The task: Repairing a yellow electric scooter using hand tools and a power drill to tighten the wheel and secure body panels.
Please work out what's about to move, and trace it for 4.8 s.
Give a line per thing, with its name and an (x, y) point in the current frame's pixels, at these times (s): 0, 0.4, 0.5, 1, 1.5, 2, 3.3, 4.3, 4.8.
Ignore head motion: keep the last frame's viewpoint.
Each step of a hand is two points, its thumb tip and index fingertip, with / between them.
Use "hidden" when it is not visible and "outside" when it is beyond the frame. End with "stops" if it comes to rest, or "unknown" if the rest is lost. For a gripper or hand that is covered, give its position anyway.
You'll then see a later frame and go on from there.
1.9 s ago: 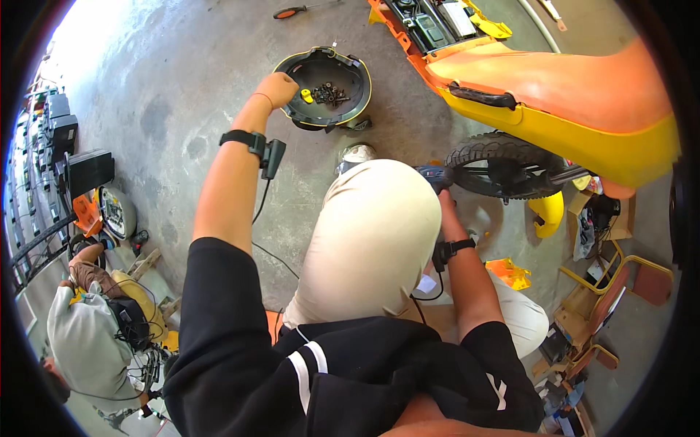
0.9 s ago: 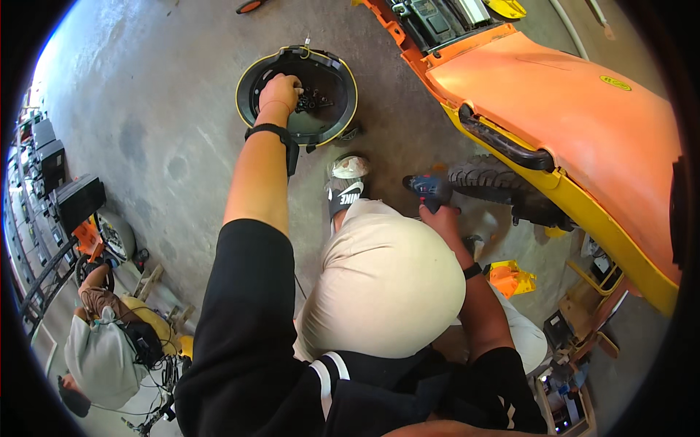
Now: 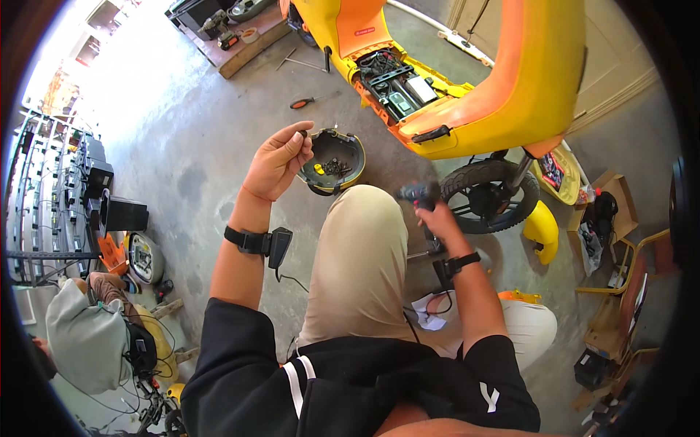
blue cordless power drill: (422, 197) (515, 199) (531, 204) (574, 235) (548, 172) (565, 100) (552, 127) hidden hidden
small dark screw: (303, 133) (339, 123) (363, 129) (465, 144) hidden hidden hidden hidden hidden
left hand: (296, 133)/(310, 123) (327, 124)/(356, 113) (345, 126)/(378, 116) (457, 142)/(469, 137) (419, 69)/(417, 66) (436, 311)/(435, 301) (479, 20)/(468, 23) unknown
right hand: (418, 211)/(420, 208) (499, 237)/(495, 185) (515, 251)/(513, 193) (557, 273)/(562, 214) (521, 214)/(522, 180) (552, 105)/(553, 88) (545, 146)/(543, 130) unknown

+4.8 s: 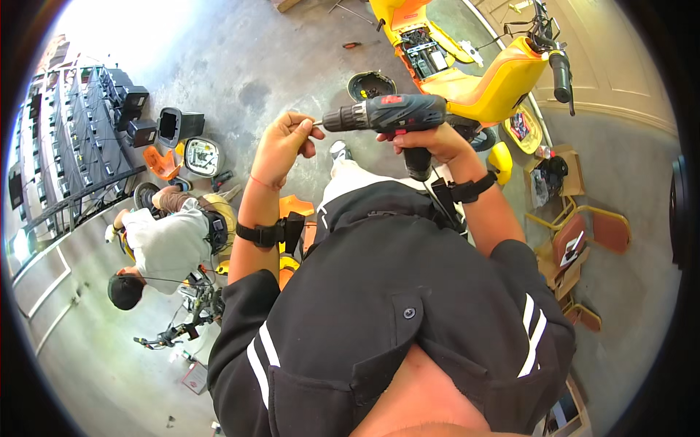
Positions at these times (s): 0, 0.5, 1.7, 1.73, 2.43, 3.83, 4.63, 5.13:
blue cordless power drill: (402, 116) (410, 100) (461, 29) (458, 31) (443, 54) (462, 71) stops
small dark screw: (317, 123) (320, 100) (428, 4) (426, 7) (423, 38) hidden hidden hidden
left hand: (307, 119)/(314, 120) (313, 94)/(317, 99) outside/(428, 4) (426, 0)/(425, 7) (423, 34)/(424, 39) (453, 74)/(453, 78) (448, 77)/(446, 81) (410, 36)/(412, 41)
right hand: (394, 141)/(379, 116) (402, 126)/(391, 101) (452, 28)/(452, 27) (446, 28)/(448, 28) (439, 53)/(432, 52) (455, 71)/(456, 73) (462, 75)/(462, 79) (461, 71)/(463, 74)

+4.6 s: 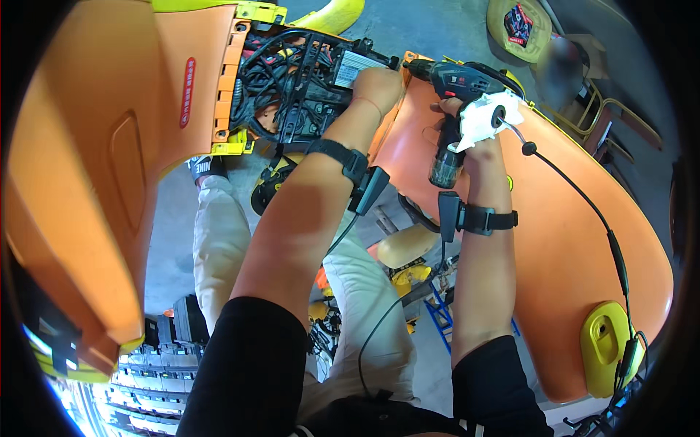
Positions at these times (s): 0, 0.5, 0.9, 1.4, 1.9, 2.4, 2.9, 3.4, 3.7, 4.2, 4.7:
blue cordless power drill: (457, 87) (452, 82) (448, 81) (446, 83) (442, 84) (434, 90) (437, 90) (436, 101) (434, 98) (430, 95) (403, 126)
left hand: (396, 77)/(397, 84) (273, 193)/(286, 176) (287, 255)/(298, 242) (210, 392)/(214, 390) unknown
right hand: (448, 103)/(446, 97) (443, 96)/(445, 92) (442, 85)/(446, 85) (438, 85)/(445, 84) (442, 80)/(439, 84) (440, 88)/(437, 92) (446, 88)/(443, 92) (440, 79)/(436, 84) (440, 75)/(433, 82) (439, 90)/(430, 101) (418, 96)/(414, 97)

